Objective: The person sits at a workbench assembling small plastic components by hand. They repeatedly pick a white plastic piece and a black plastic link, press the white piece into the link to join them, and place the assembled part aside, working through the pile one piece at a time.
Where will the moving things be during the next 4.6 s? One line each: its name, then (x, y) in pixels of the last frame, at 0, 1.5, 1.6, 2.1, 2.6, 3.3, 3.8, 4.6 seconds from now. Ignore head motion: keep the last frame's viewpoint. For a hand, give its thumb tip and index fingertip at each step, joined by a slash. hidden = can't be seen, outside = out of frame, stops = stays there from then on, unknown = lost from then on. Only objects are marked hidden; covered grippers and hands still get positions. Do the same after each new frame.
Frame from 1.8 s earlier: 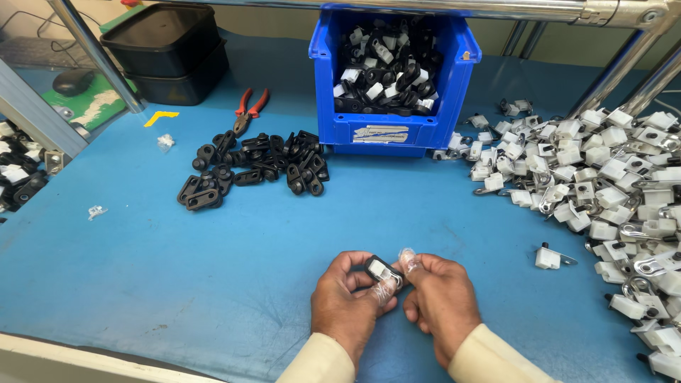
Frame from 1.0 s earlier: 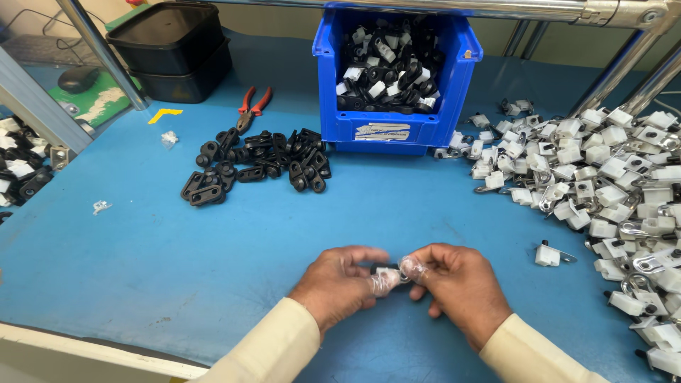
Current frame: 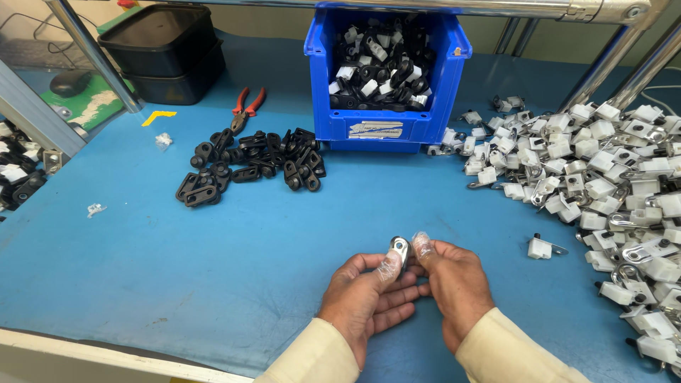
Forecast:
black link with white clip fitted: (397, 255) (396, 270) (396, 269) (391, 266) (404, 270) (410, 68) stops
white plastic piece with metal tab: (541, 248) (541, 248) (541, 248) (541, 248) (541, 248) hidden hidden (482, 272)
black plastic link: (201, 196) (201, 196) (201, 196) (201, 196) (201, 196) (201, 196) (202, 198) (318, 250)
left hand: (396, 252)/(394, 265) (399, 266)/(391, 280) (401, 264)/(391, 278) (392, 263)/(388, 276) (402, 292)/(392, 269) (302, 251)/(304, 247) (211, 214)/(192, 197) (329, 266)/(319, 250)
right hand: (416, 242)/(402, 254) (407, 259)/(404, 266) (407, 261)/(403, 264) (421, 310)/(400, 278) (426, 259)/(414, 258) (458, 177)/(456, 164) (495, 287)/(484, 257) (474, 289)/(475, 257)

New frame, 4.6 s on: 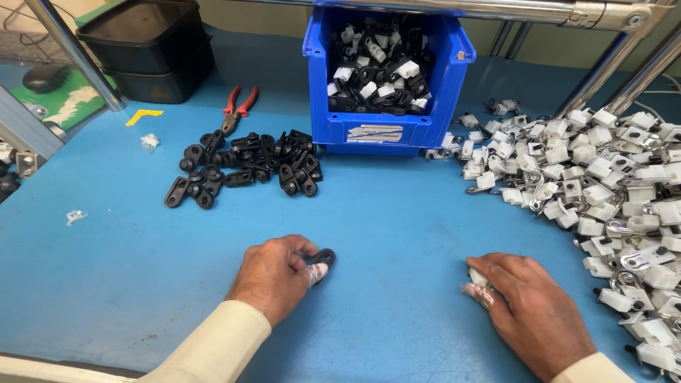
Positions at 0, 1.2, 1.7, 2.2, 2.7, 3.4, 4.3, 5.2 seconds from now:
white plastic piece with metal tab: (479, 277) (432, 259) (405, 265) (407, 266) (399, 269) (394, 261) (393, 258) (392, 266)
black plastic link: (318, 260) (373, 278) (399, 282) (393, 276) (389, 273) (395, 274) (396, 274) (386, 271)
left hand: (325, 272)/(315, 254) (365, 268)/(368, 260) (381, 282)/(367, 278) (385, 280)/(367, 282) (375, 277)/(379, 287) (384, 270)/(375, 282) (373, 265)/(379, 277) (393, 285)/(375, 255)
right hand: (470, 293)/(471, 260) (425, 262)/(435, 244) (405, 274)/(406, 247) (406, 280)/(409, 252) (397, 282)/(400, 259) (401, 263)/(390, 242) (399, 264)/(392, 241) (388, 262)/(387, 258)

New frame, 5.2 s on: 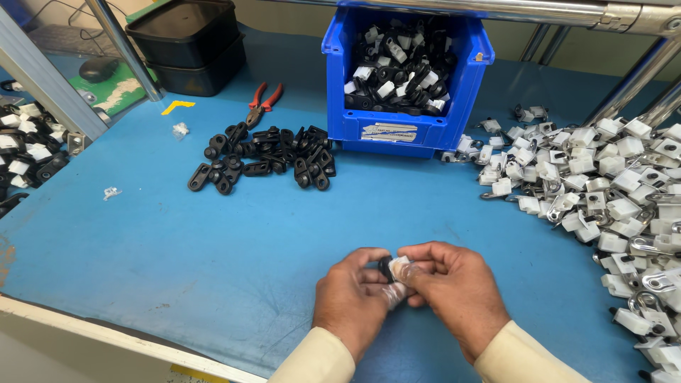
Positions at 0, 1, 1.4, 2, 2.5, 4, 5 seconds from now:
white plastic piece with metal tab: (399, 267) (395, 291) (391, 274) (389, 276) (385, 272) (399, 269) (393, 264)
black plastic link: (387, 269) (393, 288) (388, 271) (386, 273) (381, 270) (397, 266) (393, 261)
left hand: (400, 287)/(385, 256) (391, 305)/(403, 273) (400, 286)/(391, 265) (399, 288)/(388, 269) (398, 278)/(385, 268) (402, 274)/(398, 275) (396, 269)/(394, 274)
right hand: (396, 264)/(396, 260) (403, 284)/(407, 289) (409, 281)/(406, 285) (408, 277)/(404, 286) (405, 269)/(399, 279) (410, 257)/(409, 275) (414, 296)/(401, 270)

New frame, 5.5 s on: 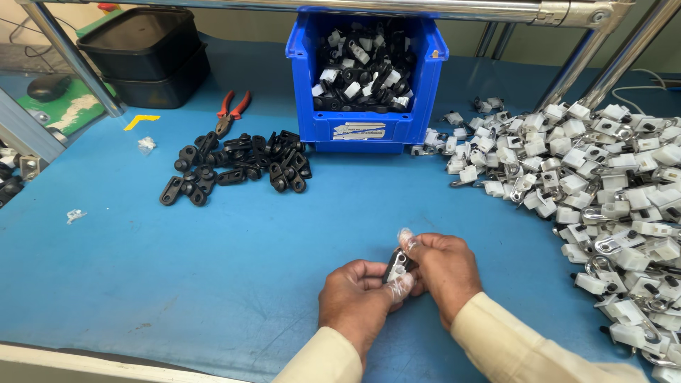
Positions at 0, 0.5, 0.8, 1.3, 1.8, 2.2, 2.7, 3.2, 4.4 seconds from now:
white plastic piece with metal tab: (398, 268) (380, 258) (382, 259) (391, 271) (391, 67) stops
black plastic link: (397, 265) (381, 256) (383, 259) (390, 269) hidden hidden hidden hidden hidden
bunch of black plastic links: hidden hidden hidden hidden hidden hidden (319, 212) (366, 254) (366, 254)
left hand: (407, 276)/(395, 275) (382, 261)/(379, 266) (378, 258)/(380, 265) (386, 283)/(388, 267) (313, 273)/(316, 265) (285, 184)/(255, 142) (329, 268)/(338, 232) (317, 255)/(292, 213) (320, 269)/(313, 257)
right hand: (402, 238)/(397, 258) (407, 312)/(388, 276) (419, 265)/(409, 254) (408, 255)/(393, 254) (412, 126)/(406, 127) (439, 278)/(433, 275) (434, 278)/(427, 277) (485, 259)/(478, 253) (459, 205)/(457, 186)

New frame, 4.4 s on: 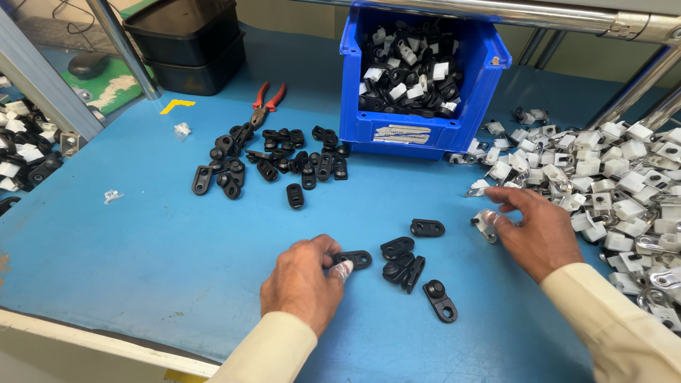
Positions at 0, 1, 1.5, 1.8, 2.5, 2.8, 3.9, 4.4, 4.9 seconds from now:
white plastic piece with metal tab: (485, 224) (463, 237) (498, 282) (510, 304) (487, 303) (483, 310) (481, 295) (493, 277) (475, 283)
black plastic link: (352, 260) (357, 259) (436, 300) (480, 322) (481, 324) (470, 313) (479, 316) (481, 279) (464, 286)
left hand: (343, 271)/(336, 258) (349, 254)/(347, 244) (440, 325)/(432, 317) (469, 305)/(462, 302) (460, 308)/(448, 323) (459, 293)/(462, 308) (469, 297)/(463, 307) (489, 300)/(476, 267) (484, 312)/(466, 268)
right hand: (488, 218)/(487, 198) (459, 244)/(463, 223) (496, 290)/(505, 271) (509, 317)/(519, 290) (488, 316)/(495, 290) (486, 327)/(489, 299) (479, 295)/(474, 280) (495, 286)/(493, 259) (478, 279)/(474, 278)

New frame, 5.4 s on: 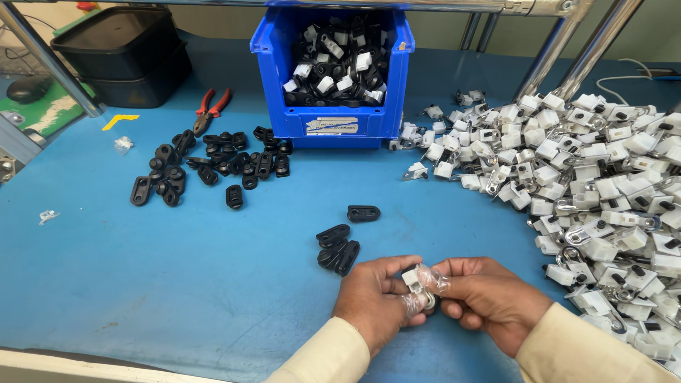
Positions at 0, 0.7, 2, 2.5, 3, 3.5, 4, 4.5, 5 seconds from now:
white plastic piece with metal tab: (415, 282) (411, 270) (411, 245) (414, 261) (416, 271) (399, 262) (400, 259) hidden hidden
black plastic link: (419, 289) (408, 267) (411, 241) (412, 259) (416, 269) (401, 262) (397, 261) hidden hidden
left hand: (425, 299)/(421, 263) (423, 280)/(411, 258) (410, 250)/(407, 254) (414, 267)/(406, 275) (419, 274)/(409, 283) (395, 252)/(398, 270) (404, 282)/(389, 265) (313, 241)/(310, 232) (374, 224)/(373, 209)
right hand: (430, 280)/(428, 287) (432, 273)/(425, 278) (428, 253)/(419, 258) (430, 251)/(422, 261) (438, 246)/(422, 264) (417, 309)/(406, 276) (425, 250)/(412, 249) (409, 126)/(404, 113) (454, 182)/(446, 164)

